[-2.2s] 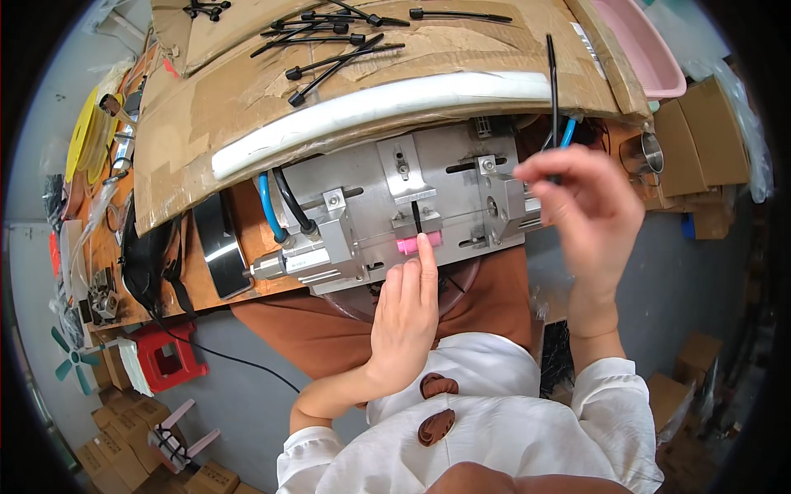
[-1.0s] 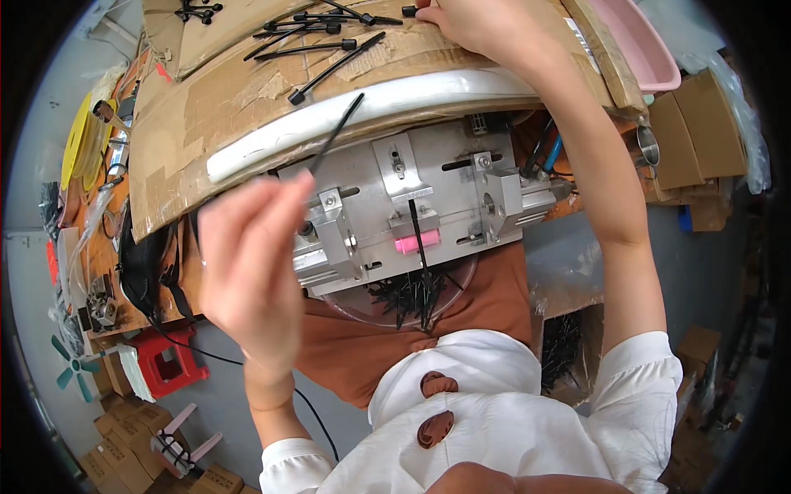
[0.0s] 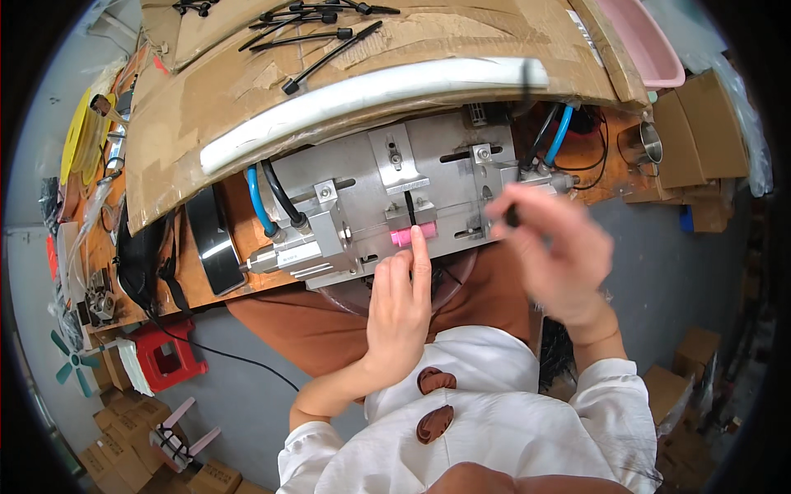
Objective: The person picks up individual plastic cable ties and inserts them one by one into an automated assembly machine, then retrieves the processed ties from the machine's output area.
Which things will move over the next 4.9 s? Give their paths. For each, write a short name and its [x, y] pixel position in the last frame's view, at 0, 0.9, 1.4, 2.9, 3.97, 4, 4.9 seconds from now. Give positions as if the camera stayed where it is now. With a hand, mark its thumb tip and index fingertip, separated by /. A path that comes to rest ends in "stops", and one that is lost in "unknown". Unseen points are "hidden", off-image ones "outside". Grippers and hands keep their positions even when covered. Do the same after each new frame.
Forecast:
black cable tie: [332, 56] [277, 173] [416, 229] hidden hidden hidden hidden
black cable tie: hidden hidden hidden [296, 93] [410, 234] [412, 228] hidden
black cable tie: hidden hidden hidden [402, 23] [529, 151] [508, 196] [425, 234]
black cable tie: hidden hidden hidden [326, 30] [326, 30] [326, 30] [273, 139]
black cable tie: hidden hidden hidden hidden [329, 52] [329, 52] [371, 29]
left hand: [411, 279]/[416, 227] [316, 231]/[313, 188] [427, 275]/[421, 227] [297, 98]/[287, 84] [412, 274]/[417, 223] [399, 255]/[410, 203] [319, 207]/[288, 149]
right hand: [499, 224]/[505, 186] outside outside [343, 19]/[368, 8] [504, 223]/[517, 169] [490, 242]/[501, 187] outside

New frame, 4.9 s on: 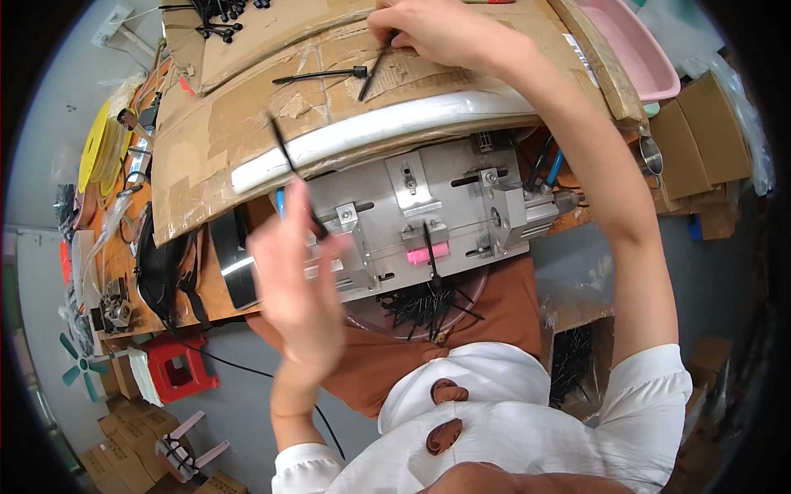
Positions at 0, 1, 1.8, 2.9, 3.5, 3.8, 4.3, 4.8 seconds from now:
black cable tie: [376, 65] [423, 253] hidden hidden hidden hidden hidden hidden
black cable tie: [320, 74] [323, 78] [418, 249] hidden hidden hidden hidden hidden
bunch of black cable ties: hidden hidden hidden outside outside [262, 22] [302, 51] [302, 51]
left hand: [334, 233]/[307, 181] [348, 82]/[319, 62] [420, 306]/[422, 252] [471, 333]/[464, 310] [467, 336]/[459, 315] [440, 362]/[456, 332] [241, 114]/[237, 88] [264, 143]/[260, 129]
right hand: [394, 19]/[381, 5] [441, 300]/[433, 260] [482, 281]/[484, 238] [231, 11]/outside [261, 23]/[237, 19] [318, 42]/[281, 33] [401, 64]/[372, 34] [343, 62]/[337, 51]

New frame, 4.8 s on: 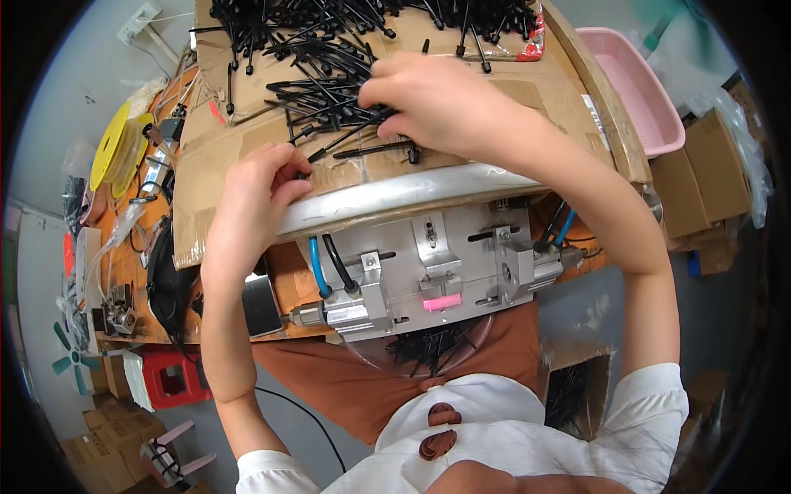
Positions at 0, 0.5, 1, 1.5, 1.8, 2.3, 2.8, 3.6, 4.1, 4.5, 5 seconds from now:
black cable tie: [293, 142] [221, 70] [438, 296] [442, 299] hidden hidden hidden hidden hidden hidden hidden
black cable tie: hidden hidden [602, 138] [522, 285] [442, 300] [446, 304] [446, 304] hidden hidden hidden hidden
black cable tie: [374, 148] [374, 148] [374, 148] [374, 148] [374, 148] [384, 140] [364, 174] [442, 300] hidden hidden hidden
black cable tie: hidden hidden hidden hidden hidden hidden hidden [582, 202] [440, 300] [449, 305] hidden
black cable tie: hidden hidden hidden hidden hidden hidden [423, 128] [423, 128] [416, 129] [396, 210] [438, 311]
left hand: [304, 181]/[301, 167] [202, 81]/[227, 60] [436, 344]/[443, 299] [433, 348]/[440, 300] [423, 360]/[422, 314] [375, 136]/[385, 118] [380, 183]/[359, 167] [449, 335]/[445, 295] [411, 157]/[416, 137] [385, 273]/[386, 217] [438, 357]/[442, 314]
right hand: [389, 113]/[384, 102] [465, 33]/[455, 25] [602, 131]/[584, 113] [506, 312]/[516, 272] [450, 342]/[446, 304] [478, 300]/[462, 268] [406, 64]/[399, 64] [600, 249]/[581, 213] [446, 342]/[442, 304] [472, 166]/[476, 131] outside

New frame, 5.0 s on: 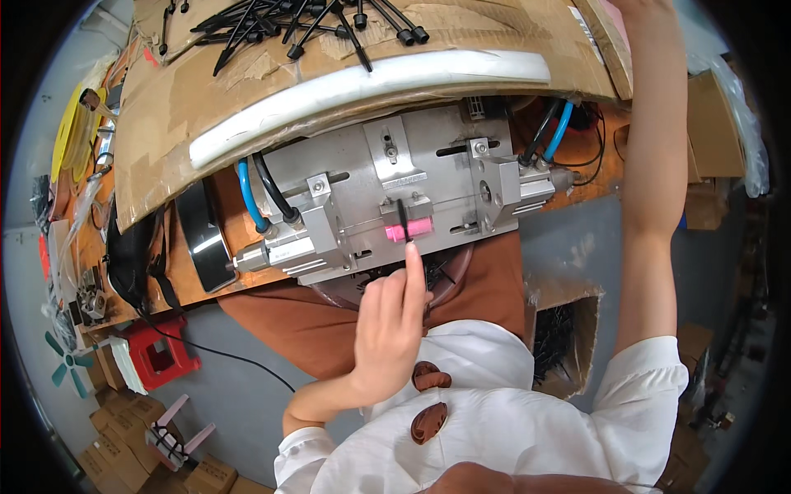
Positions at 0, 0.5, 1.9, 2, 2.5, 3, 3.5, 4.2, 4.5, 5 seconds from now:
black cable tie: hidden hidden [542, 14] [534, 87] [413, 229] [416, 234] hidden hidden hidden hidden
black cable tie: [353, 37] [353, 37] [353, 37] [353, 37] outside [395, 222] [409, 229] hidden hidden hidden
black cable tie: hidden hidden [392, 6] [392, 6] [392, 6] [383, 9] [507, 121] [411, 221] [421, 239] hidden
black cable tie: hidden hidden hidden hidden hidden hidden hidden hidden [352, 189] [411, 227]
black cable tie: hidden hidden [410, 17] [410, 17] [410, 17] [410, 17] [410, 17] [410, 17] [454, 29] [544, 69]
left hand: [413, 295]/[412, 242] [401, 267]/[406, 210] [397, 248]/[418, 188] [334, 128]/[374, 73] [302, 57]/[318, 35] [394, 282]/[397, 230] [416, 270]/[414, 218] outside [374, 260]/[363, 207] [417, 274]/[415, 220]

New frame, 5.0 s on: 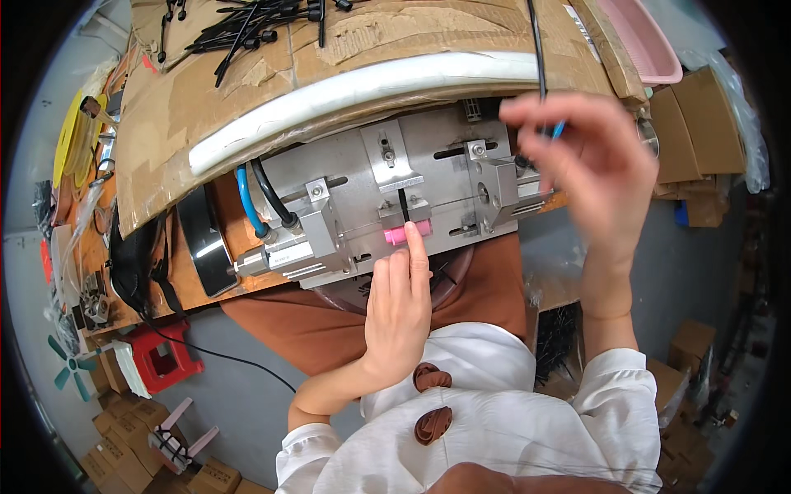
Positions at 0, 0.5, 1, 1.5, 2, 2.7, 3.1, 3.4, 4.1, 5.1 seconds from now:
black cable tie: [540, 64] [412, 230] [414, 232] hidden hidden hidden hidden hidden hidden hidden
black cable tie: hidden hidden hidden outside [278, 65] [415, 226] [416, 238] hidden hidden hidden
black cable tie: hidden hidden hidden hidden outside [525, 17] [432, 227] [415, 228] hidden hidden
black cable tie: hidden hidden hidden hidden hidden [358, 26] [358, 26] [358, 26] [305, 101] [412, 228]
black cable tie: hidden hidden hidden hidden outside outside outside outside outside [483, 214]
left hand: [416, 276]/[413, 222] [395, 297]/[375, 243] [392, 294]/[371, 239] outside [280, 86]/[278, 67] [410, 281]/[415, 226] [363, 225]/[375, 142] [344, 160]/[357, 87] [323, 114]/[315, 87] [401, 244]/[413, 176]
right hand: [522, 142]/[522, 105] [432, 279]/[418, 238] [432, 280]/[417, 240] outside outside [558, 87]/[540, 51] [441, 280]/[437, 236] [427, 277]/[417, 232] [445, 20]/[447, 10] [471, 257]/[482, 209]

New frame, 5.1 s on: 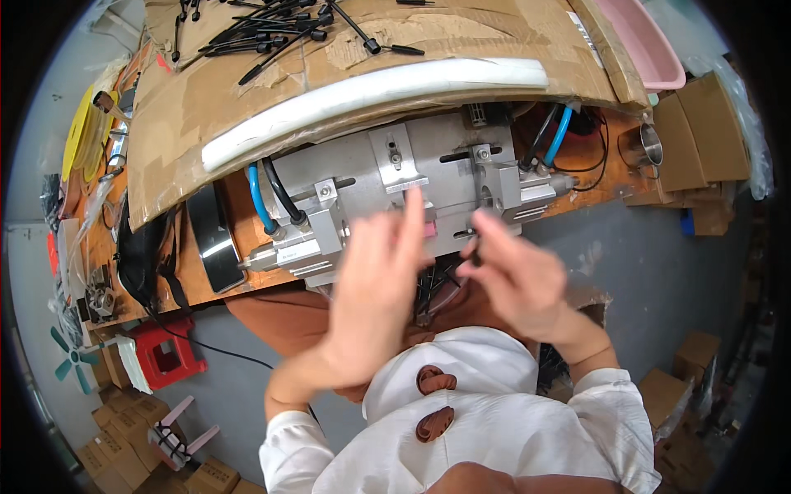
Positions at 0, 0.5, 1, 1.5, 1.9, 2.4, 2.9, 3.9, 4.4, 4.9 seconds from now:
black cable tie: [481, 216] [416, 231] [417, 227] hidden hidden hidden hidden hidden hidden hidden
black cable tie: [281, 51] [291, 58] [240, 130] [416, 230] [418, 235] hidden hidden hidden hidden hidden
black cable tie: [351, 23] [351, 23] [363, 4] [539, 2] [448, 219] [422, 233] hidden hidden hidden hidden
black cable tie: hidden hidden hidden hidden hidden hidden [300, 38] [417, 228] hidden hidden
black cable tie: hidden hidden hidden outside outside outside [387, 12] [579, 33] [411, 231] [399, 234]
black cable tie: hidden hidden hidden hidden hidden hidden hidden hidden [255, 50] [208, 57]
left hand: [403, 245]/[415, 180] [311, 60]/[307, 48] [288, 195]/[273, 174] [420, 279]/[418, 229] [409, 291]/[403, 238] [356, 229]/[338, 167] [309, 43]/[302, 41] [422, 278]/[420, 226] [265, 49]/[245, 43] [200, 91]/[204, 78]
right hand: [470, 259]/[479, 211] [425, 283]/[418, 228] [367, 22]/[357, 4] [554, 60]/[544, 38] [447, 272]/[450, 222] [438, 255]/[420, 201] [397, 14]/[392, 10] [559, 115]/[561, 75] [427, 279]/[412, 236] [441, 156]/[422, 124]

